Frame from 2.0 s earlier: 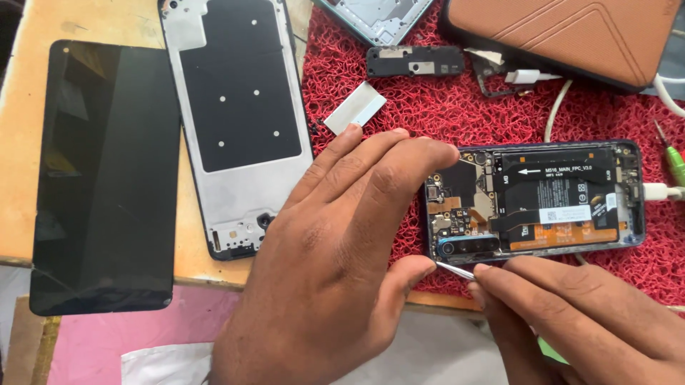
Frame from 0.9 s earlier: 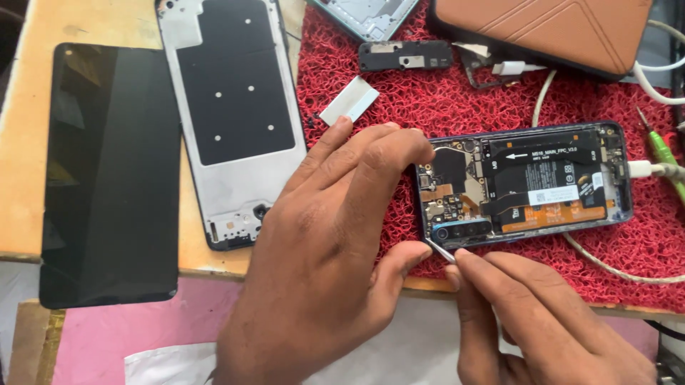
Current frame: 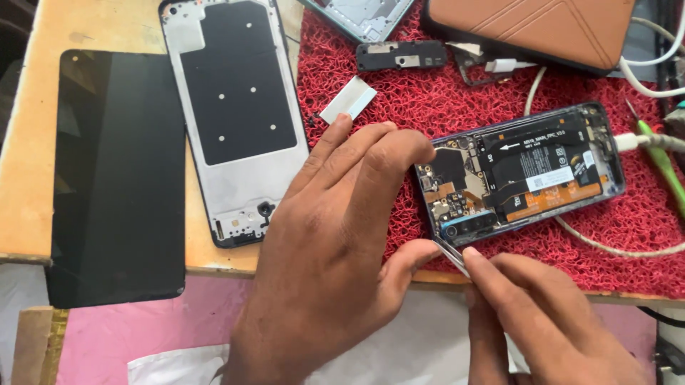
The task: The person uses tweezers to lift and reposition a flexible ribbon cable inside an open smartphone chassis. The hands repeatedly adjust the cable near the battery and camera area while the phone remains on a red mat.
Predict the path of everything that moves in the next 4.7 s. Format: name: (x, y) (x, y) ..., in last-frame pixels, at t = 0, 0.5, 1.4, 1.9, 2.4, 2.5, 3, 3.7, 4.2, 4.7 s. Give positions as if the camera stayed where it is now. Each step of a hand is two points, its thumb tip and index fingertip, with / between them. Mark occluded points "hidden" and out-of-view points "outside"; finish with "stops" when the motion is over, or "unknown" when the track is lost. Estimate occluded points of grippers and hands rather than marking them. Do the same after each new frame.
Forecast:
open smartphone with exposed battery: (519, 174) (551, 189) (570, 182) (569, 181) (571, 182) (571, 182) (571, 184) stops
metal tweezers: (456, 260) (505, 297) (508, 295) (501, 290) (509, 296) (509, 296) (511, 297) (501, 286) (489, 282) (487, 282)
left hand: (441, 251)/(424, 147) (501, 306)/(480, 153) (525, 295)/(497, 162) (522, 295)/(496, 163) (522, 297)/(492, 162) (521, 298)/(492, 163) (521, 296)/(497, 164) (517, 295)/(497, 165) (513, 294)/(495, 168) (511, 294)/(493, 171)
right hand: (477, 293)/(474, 253) (532, 325)/(524, 290) (534, 324)/(534, 289) (531, 326)/(527, 290) (534, 334)/(532, 294) (534, 334)/(531, 294) (533, 335)/(528, 295) (528, 324)/(528, 291) (519, 335)/(516, 294) (510, 339)/(506, 293)

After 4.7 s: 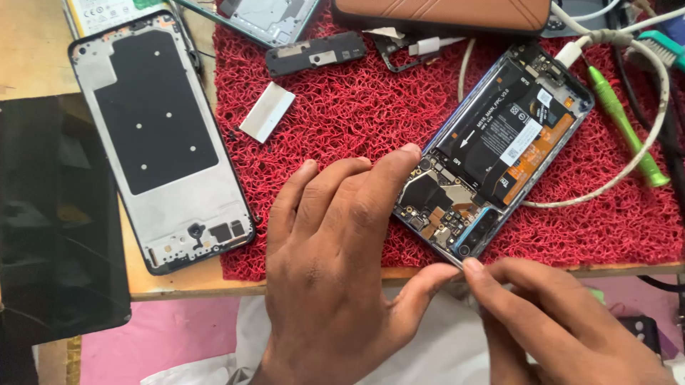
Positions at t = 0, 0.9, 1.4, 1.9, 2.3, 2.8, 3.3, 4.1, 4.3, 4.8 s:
metal tweezers: (456, 262) (447, 254) (455, 260) (455, 260) (460, 263) (448, 258) (466, 248) stops
left hand: (459, 273)/(402, 150) (452, 271)/(405, 154) (457, 273)/(407, 152) (457, 275)/(410, 153) (462, 274)/(407, 154) (458, 275)/(408, 153) (472, 278)/(406, 152) stops
right hand: (487, 317)/(471, 270) (488, 313)/(467, 267) (498, 316)/(467, 264) (506, 323)/(476, 274) (515, 319)/(487, 274) (494, 320)/(469, 275) (512, 276)/(487, 242) (511, 270)/(485, 237) (512, 272)/(486, 241) (515, 274)/(488, 243)

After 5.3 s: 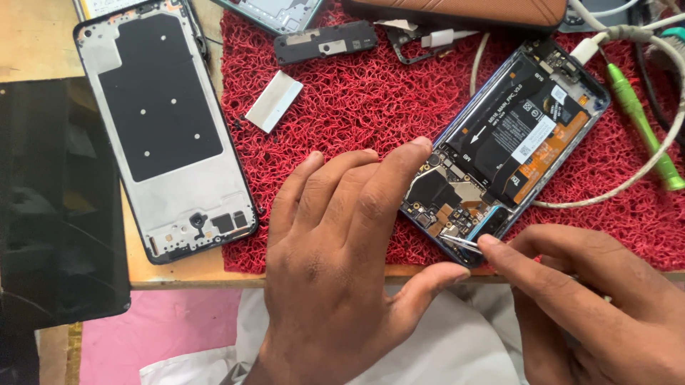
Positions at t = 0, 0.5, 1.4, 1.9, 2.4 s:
open smartphone with exposed battery: (504, 151) (504, 151) (480, 164) stops
metal tweezers: (470, 246) (469, 244) (485, 321) (457, 280) hidden
left hand: (474, 272)/(415, 140) (476, 275)/(414, 140) (468, 371)/(467, 274) outside/(464, 286) (423, 341)/(405, 271)
right hand: (523, 269)/(495, 237) (521, 271)/(495, 239) (528, 350)/(512, 335) (480, 275)/(489, 260) outside

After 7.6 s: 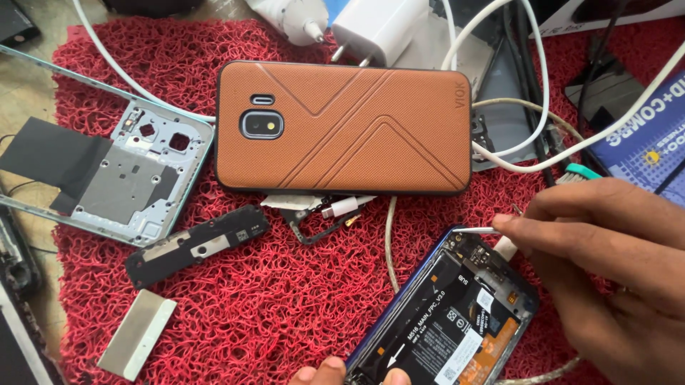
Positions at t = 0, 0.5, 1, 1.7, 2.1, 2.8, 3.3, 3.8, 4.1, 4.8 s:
open smartphone with exposed battery: hidden hidden hidden (444, 331) (443, 332) (442, 334) (439, 338) (431, 357) (423, 377) outside
metal tweezers: (482, 230) (464, 245) (458, 250) (459, 244) (466, 247) (462, 249) (443, 266) (427, 280) (435, 284) (448, 273)
right hand: (527, 245)/(506, 220) (511, 266)/(478, 235) (514, 264)/(472, 235) (510, 259)/(461, 235) (513, 249)/(475, 231) (510, 255)/(471, 235) (514, 268)/(462, 245) (494, 288)/(443, 262) (482, 319)/(424, 283) (466, 335)/(409, 297)

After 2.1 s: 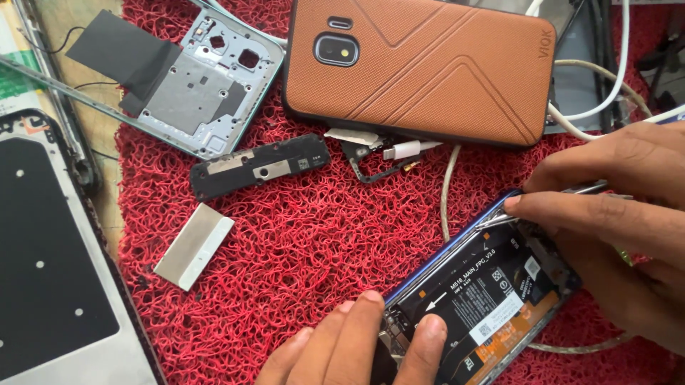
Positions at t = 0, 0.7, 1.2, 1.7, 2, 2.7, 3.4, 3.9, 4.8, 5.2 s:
open smartphone with exposed battery: (474, 295) (475, 296) (473, 298) (468, 312) (463, 327) (458, 353) (456, 379) (460, 373) (461, 380) (459, 384)
metal tweezers: (501, 219) (498, 221) (477, 234) (462, 245) (474, 247) (490, 237) (441, 274) (480, 258) (481, 271) (464, 280)
left hand: (429, 345)/(428, 318) (431, 344)/(430, 316) (430, 341)/(426, 313) (417, 330)/(417, 314) (415, 354)/(399, 333) outside/(332, 358) outside/(295, 373) outside/(294, 368) outside/(301, 363) outside/(306, 357)
right hand: (548, 226)/(515, 203) (546, 231)/(512, 205) (550, 243)/(504, 212) (529, 259)/(485, 225) (515, 287)/(466, 242) (495, 302)/(447, 256) (463, 311)/(415, 287) (477, 309)/(429, 269) (476, 312)/(428, 281) (474, 309)/(427, 284)

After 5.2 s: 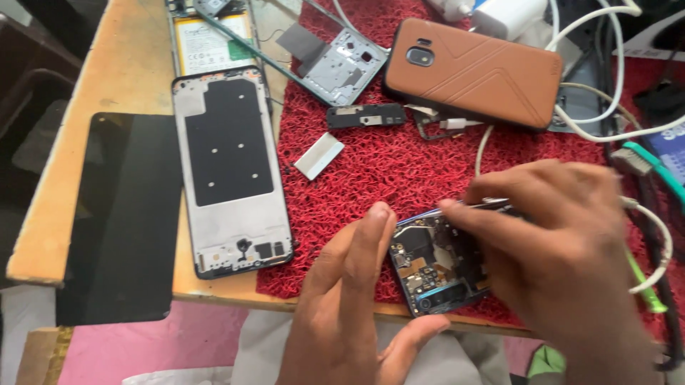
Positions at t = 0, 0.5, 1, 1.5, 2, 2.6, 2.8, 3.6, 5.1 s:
open smartphone with exposed battery: (471, 257) (474, 253) (462, 260) (463, 258) (454, 256) (455, 255) (470, 242) (479, 248) (483, 250)
metal tweezers: (482, 205) (499, 198) (456, 210) (464, 204) (448, 211) (444, 225) (454, 244) (454, 247) (449, 257)
left hand: (445, 333)/(376, 210) (444, 332)/(376, 209) (440, 332)/(375, 209) (442, 328)/(366, 207) (436, 325)/(357, 203) (435, 323)/(358, 201) (430, 319)/(359, 202) (425, 307)/(364, 190) (419, 305)/(359, 186)
right hand: (488, 234)/(455, 201) (490, 238)/(455, 202) (473, 238)/(438, 211) (461, 240)/(427, 212) (450, 251)/(413, 217) (442, 270)/(417, 240) (450, 288)/(419, 246) (456, 295)/(419, 254) (448, 303)/(419, 270)

